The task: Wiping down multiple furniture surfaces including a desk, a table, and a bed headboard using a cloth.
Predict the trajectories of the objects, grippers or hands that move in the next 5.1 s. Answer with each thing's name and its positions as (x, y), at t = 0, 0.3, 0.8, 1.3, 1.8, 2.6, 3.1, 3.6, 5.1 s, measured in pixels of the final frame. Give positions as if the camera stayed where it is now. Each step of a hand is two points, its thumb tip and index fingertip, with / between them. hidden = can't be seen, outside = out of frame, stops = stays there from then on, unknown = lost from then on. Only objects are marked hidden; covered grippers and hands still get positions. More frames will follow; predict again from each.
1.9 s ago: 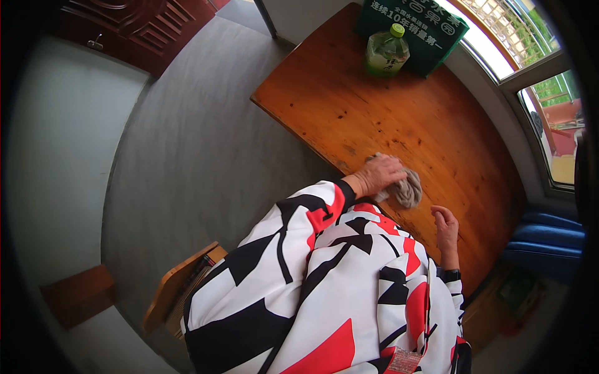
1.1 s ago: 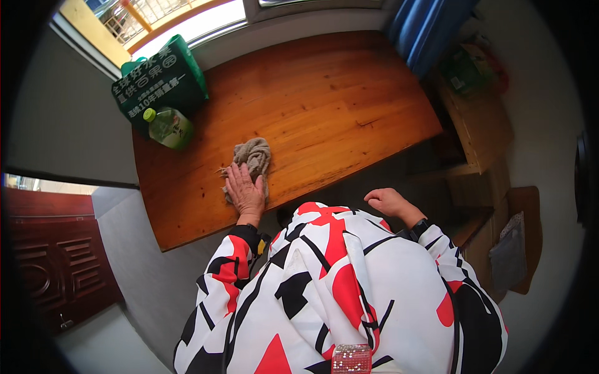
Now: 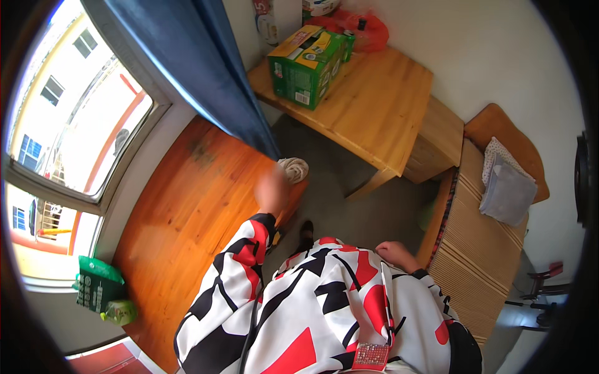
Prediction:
grey-beige cleaning cloth: (291, 170) (355, 122) (438, 86) (430, 90) (399, 107) (437, 67) (418, 26) (428, 40) (396, 21)
left hand: (284, 182)/(283, 174) (349, 122)/(343, 112) (437, 101)/(438, 99) (546, 168)/(550, 169) (377, 141)/(371, 136) (355, 116)/(345, 105) (347, 107)/(333, 100) unknown
right hand: (378, 250)/(376, 247) (400, 234)/(399, 235) (422, 211)/(418, 208) (384, 124)/(380, 113) (365, 161)/(359, 160) (419, 122)/(413, 120) (385, 79)/(383, 73) (423, 74)/(424, 70) (386, 73)/(382, 68)

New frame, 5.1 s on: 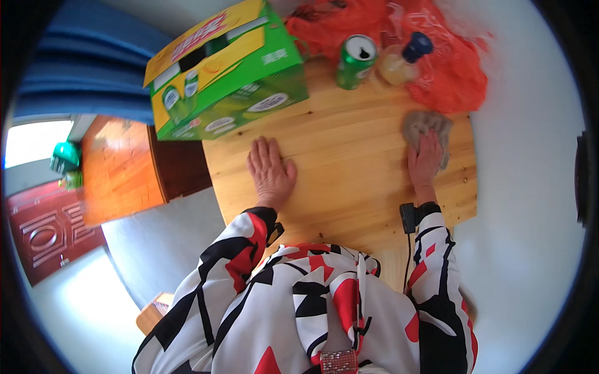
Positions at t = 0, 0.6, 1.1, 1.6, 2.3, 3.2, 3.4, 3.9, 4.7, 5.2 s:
grey-beige cleaning cloth: (427, 134) (324, 125) (305, 114) (294, 100) (245, 126) (300, 216) (381, 202) (385, 212) (417, 145) (449, 202)
green and yellow beer carton: (227, 77) (227, 77) (230, 70) (226, 54) (227, 65) stops
left hand: (288, 159)/(271, 137) (276, 153)/(265, 133) (259, 140)/(248, 124) (251, 122)/(242, 105) (216, 155)/(222, 156) (207, 199)/(223, 200) (204, 199)/(209, 199) (280, 168)/(272, 150) (320, 157)/(313, 137) (328, 152)/(322, 135)
right hand: (403, 148)/(408, 135) (316, 147)/(314, 133) (300, 123)/(293, 112) (294, 108)/(289, 97) (245, 142)/(240, 134) (302, 240)/(295, 232) (356, 210)/(363, 202) (369, 226)/(372, 216) (394, 157)/(398, 145) (433, 200)/(442, 195)

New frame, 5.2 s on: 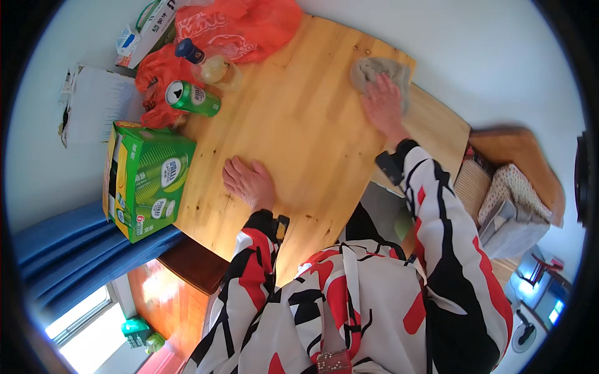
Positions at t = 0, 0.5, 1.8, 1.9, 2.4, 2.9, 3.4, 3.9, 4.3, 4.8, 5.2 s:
grey-beige cleaning cloth: (379, 79) (322, 186) (428, 114) (451, 132) (442, 124) (378, 162) (410, 174) (419, 119) (407, 170) (352, 169) (439, 199)
left hand: (253, 160)/(236, 155) (259, 148)/(240, 140) (361, 111)/(353, 88) (361, 111)/(354, 88) (364, 112)/(356, 89) (364, 114)/(354, 90) (365, 112)/(357, 88) (365, 109)/(357, 86) (364, 108)/(352, 86) stops
right hand: (366, 94)/(368, 82) (319, 214)/(313, 206) (431, 122)/(430, 117) (451, 139)/(454, 135) (440, 129)/(442, 127) (387, 169)/(384, 162) (414, 179)/(412, 174) (420, 126)/(422, 123) (408, 180)/(409, 171) (360, 182)/(358, 172) (440, 204)/(444, 198)

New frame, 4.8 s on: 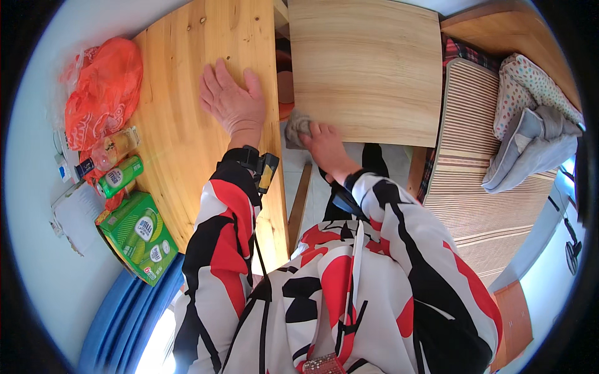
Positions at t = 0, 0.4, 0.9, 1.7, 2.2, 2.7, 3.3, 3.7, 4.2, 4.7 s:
grey-beige cleaning cloth: (299, 130) (435, 120) (414, 46) (410, 113) (442, 192) (519, 126) hidden hidden hidden hidden
left hand: (250, 69)/(220, 58) (245, 70)/(217, 58) (245, 79)/(217, 65) (246, 72)/(217, 60) (259, 73)/(233, 58) (268, 112)/(242, 89) (260, 121)/(241, 107) (470, 27)/(487, 10) unknown
right hand: (315, 140)/(308, 130) (437, 126)/(441, 117) (417, 52)/(418, 49) (410, 123)/(409, 114) (446, 198)/(451, 183) (520, 129)/(522, 117) unknown

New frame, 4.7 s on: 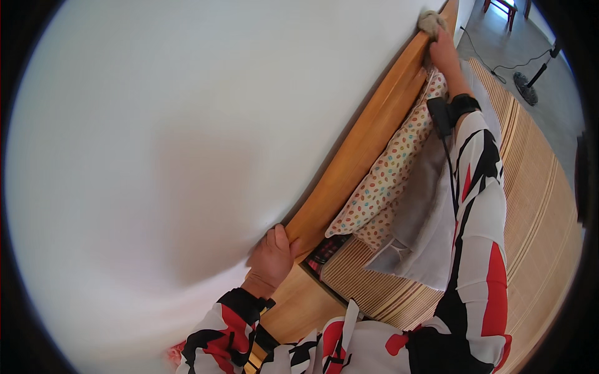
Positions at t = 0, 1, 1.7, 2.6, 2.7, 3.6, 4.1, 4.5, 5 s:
grey-beige cleaning cloth: (431, 24) (371, 148) (355, 215) (390, 139) (358, 182) (295, 291) (339, 289) (291, 328) (315, 254)
left hand: (296, 238)/(280, 226) (300, 221)/(288, 219) (309, 220)/(298, 219) (302, 224)/(290, 224) (294, 224)/(283, 225) (278, 358)/(272, 354) (264, 358)/(252, 357) stops
right hand: (432, 34)/(434, 22) (363, 158)/(372, 142) (350, 215)/(348, 213) (379, 144)/(389, 135) (345, 192)/(351, 175) (293, 287)/(285, 281) (335, 299)/(339, 280) (302, 333)/(292, 333) (312, 261)/(309, 249)

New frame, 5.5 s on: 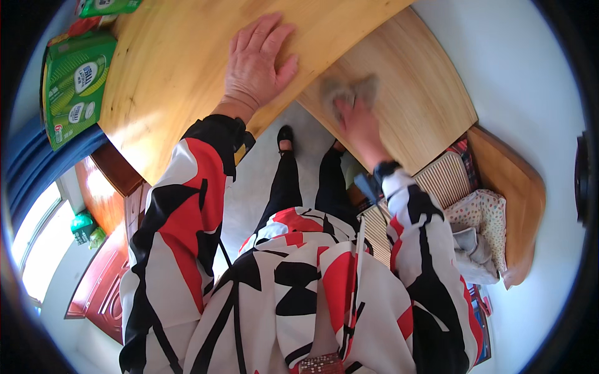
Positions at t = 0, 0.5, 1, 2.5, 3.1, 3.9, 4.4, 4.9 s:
grey-beige cleaning cloth: (348, 94) (363, 111) (388, 166) (404, 142) (394, 151) (430, 111) (366, 138) (392, 143)
right hand: (344, 118)/(339, 99) (349, 126)/(354, 104) (376, 165)/(390, 153) (394, 151)/(404, 138) (388, 162)/(399, 148) (424, 116)/(438, 105) (355, 146)/(367, 130) (388, 145)/(406, 133)

